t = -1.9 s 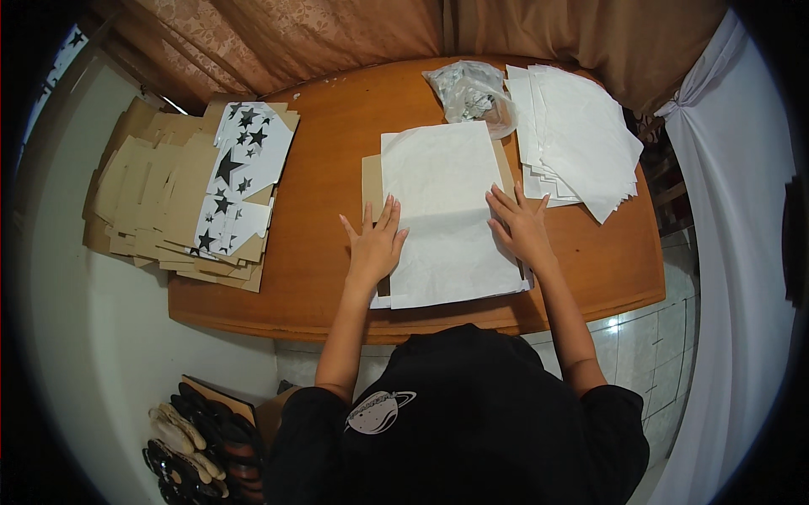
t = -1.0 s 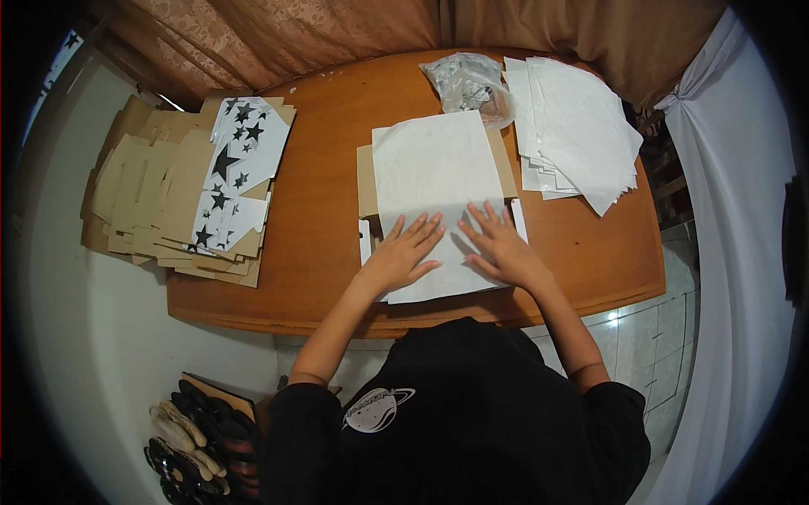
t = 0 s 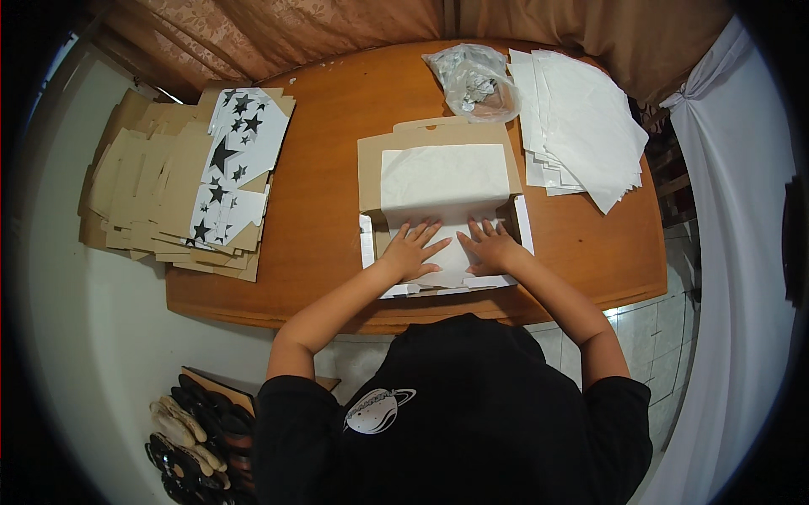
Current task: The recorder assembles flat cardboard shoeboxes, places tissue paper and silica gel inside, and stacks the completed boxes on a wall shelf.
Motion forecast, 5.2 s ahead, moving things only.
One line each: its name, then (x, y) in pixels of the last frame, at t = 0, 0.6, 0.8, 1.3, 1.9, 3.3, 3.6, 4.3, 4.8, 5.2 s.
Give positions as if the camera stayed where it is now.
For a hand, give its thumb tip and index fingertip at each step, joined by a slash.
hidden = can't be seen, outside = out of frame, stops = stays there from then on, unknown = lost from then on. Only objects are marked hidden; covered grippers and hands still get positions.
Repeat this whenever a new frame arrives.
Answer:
small silica gel packet: hidden hidden hidden hidden hidden hidden hidden (475, 92) (483, 116) (435, 245)
left hand: (440, 271)/(450, 240) (429, 291)/(445, 242) (412, 290)/(439, 238) (418, 276)/(442, 236) (440, 221)/(448, 186) (455, 116)/(453, 115) (461, 122)/(459, 123) (460, 119)/(469, 115) (467, 140)/(462, 125) (394, 216)/(384, 196)
right hand: (471, 275)/(459, 234) (485, 257)/(461, 234) (484, 255)/(460, 230) (480, 263)/(462, 235) (484, 207)/(477, 180) (481, 123)/(471, 122) (481, 127)/(473, 126) (484, 119)/(474, 110) (482, 141)/(487, 121) (459, 217)/(458, 204)

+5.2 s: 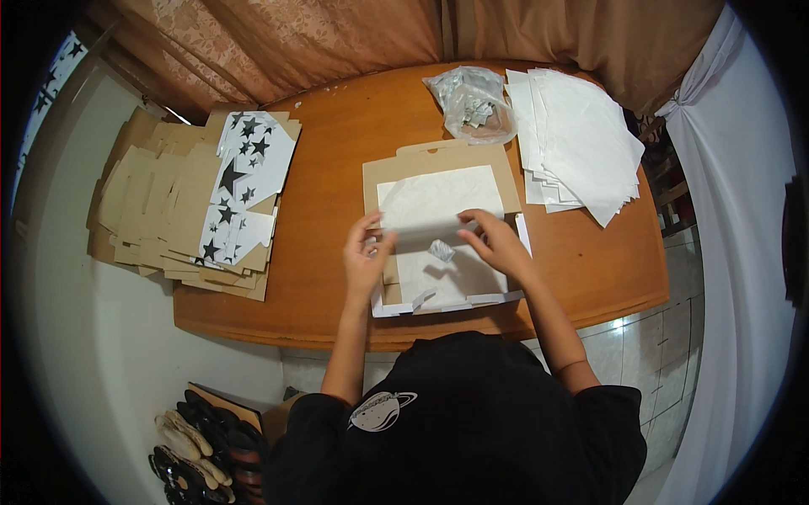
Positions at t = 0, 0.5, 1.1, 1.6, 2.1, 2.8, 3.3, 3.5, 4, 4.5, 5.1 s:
star-patterned cardboard shoebox: (446, 237) (446, 237) (446, 237) (446, 237) (446, 237) (446, 237) (446, 237) (446, 237) (446, 237) (446, 237) (453, 264)
white tissue paper sheet: (442, 235) (442, 235) (443, 235) (445, 240) (449, 257) (452, 265) (452, 265) (451, 266) (447, 266) (446, 267) (454, 285)
left hand: (398, 238)/(388, 219) (363, 217)/(360, 204) (387, 218)/(368, 195) (380, 224)/(375, 199) (376, 261)/(391, 260) (425, 286)/(423, 261) (413, 295)/(427, 256) (415, 298)/(428, 255) (425, 299)/(427, 254) (438, 299)/(436, 286) (328, 250)/(354, 222)
right hand: (461, 238)/(459, 226) (512, 198)/(514, 187) (495, 209)/(506, 185) (505, 210)/(505, 208) (518, 247)/(506, 251) (500, 284)/(486, 281) (494, 290)/(482, 284) (486, 291)/(474, 285) (464, 304)/(465, 304) (471, 285)/(467, 274) (562, 201)/(521, 194)

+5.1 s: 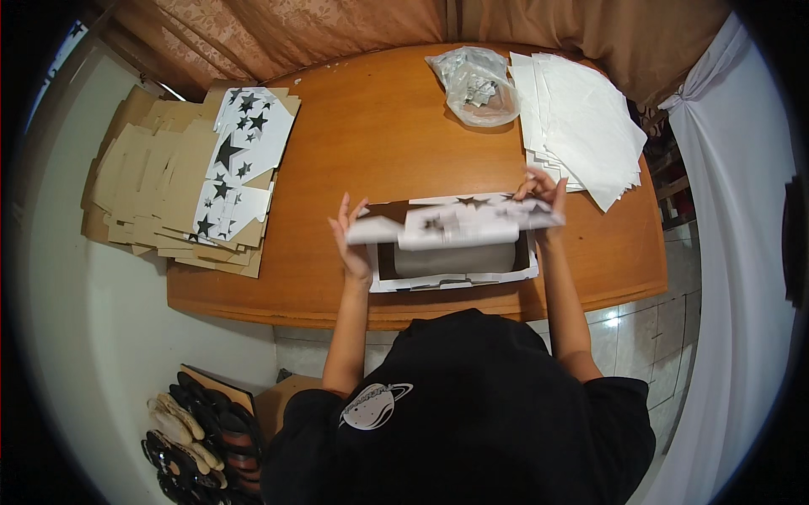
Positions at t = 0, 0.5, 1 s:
star-patterned cardboard shoebox: (453, 240) (449, 249) (447, 218)
left hand: (326, 221)/(352, 195) (395, 290)/(364, 241) (412, 257)/(377, 222)
right hand: (564, 180)/(523, 171) (498, 298)/(501, 251) (490, 261)/(495, 232)

